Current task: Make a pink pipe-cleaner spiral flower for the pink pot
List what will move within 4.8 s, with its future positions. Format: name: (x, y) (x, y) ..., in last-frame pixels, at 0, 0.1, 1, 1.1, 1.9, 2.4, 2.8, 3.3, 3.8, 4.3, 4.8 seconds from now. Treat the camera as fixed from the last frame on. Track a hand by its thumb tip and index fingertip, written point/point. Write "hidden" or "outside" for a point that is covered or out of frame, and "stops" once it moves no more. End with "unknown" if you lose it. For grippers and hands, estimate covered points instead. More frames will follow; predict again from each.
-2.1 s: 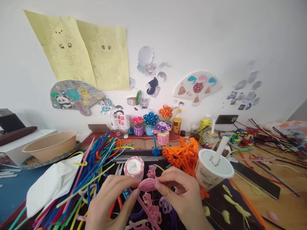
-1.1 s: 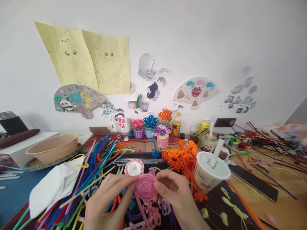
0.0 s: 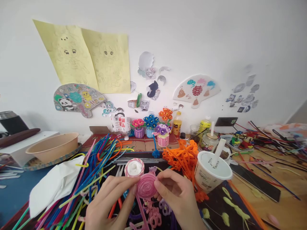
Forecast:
left hand: (136, 193)/(139, 181) (136, 192)/(139, 181) (143, 192)/(142, 178) (144, 190)/(143, 176) (142, 186)/(143, 177) (144, 189)/(146, 178) (143, 188)/(144, 177) (142, 186)/(144, 178) (143, 190)/(144, 176) (143, 190)/(147, 177) (143, 191)/(147, 178)
right hand: (155, 181)/(155, 185) (154, 181)/(154, 184) (157, 177)/(154, 176) (156, 176)/(153, 175) (150, 186)/(148, 187) (150, 184)/(150, 172) (156, 175)/(154, 177) (155, 177)/(153, 176) (154, 180)/(155, 178) (153, 181)/(153, 177) (153, 181)/(151, 178)

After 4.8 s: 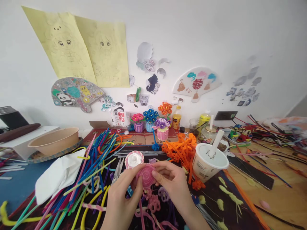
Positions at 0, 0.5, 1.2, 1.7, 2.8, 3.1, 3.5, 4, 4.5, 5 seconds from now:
pink pipe-cleaner spiral: (147, 175) (147, 175) (158, 164) (156, 160) (156, 165) (156, 164) (156, 165) (157, 166) stops
left hand: (142, 180)/(146, 168) (141, 177)/(144, 165) (154, 164)/(160, 155) (150, 159)/(155, 151) (150, 165)/(156, 154) (150, 165)/(156, 156) (151, 166)/(157, 156) (153, 166)/(158, 156) (156, 170)/(162, 160) (155, 167)/(160, 158)
right hand: (151, 171)/(150, 169) (153, 167)/(151, 170) (164, 161)/(161, 159) (162, 161)/(161, 157) (160, 163)/(158, 163) (159, 164)/(157, 163) (159, 164)/(157, 163) (164, 161)/(162, 159) (166, 163)/(161, 160) (167, 161)/(164, 161)

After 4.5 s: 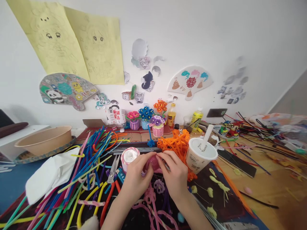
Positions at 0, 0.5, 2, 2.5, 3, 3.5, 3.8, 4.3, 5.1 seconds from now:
left hand: (151, 165)/(157, 154) (150, 162)/(155, 153) (151, 163)/(156, 154) (151, 164)/(158, 156) (151, 163)/(156, 154) (151, 163)/(157, 155) (152, 164)/(159, 156) (148, 161)/(153, 152) (150, 157)/(152, 152)

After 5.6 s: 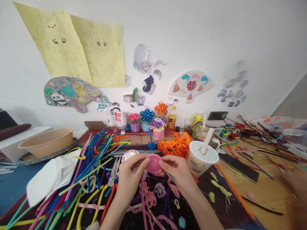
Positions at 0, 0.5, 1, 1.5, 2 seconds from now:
pink pipe-cleaner spiral: (154, 164) (154, 167) (153, 167) (154, 172) (154, 173)
left hand: (150, 160)/(151, 157) (152, 161)/(152, 160) (149, 161)/(150, 163) (149, 162)/(150, 168) (150, 162)/(150, 168)
right hand: (159, 161)/(158, 164) (159, 161)/(155, 162) (155, 167)/(154, 171) (155, 169)/(154, 173) (156, 169)/(155, 174)

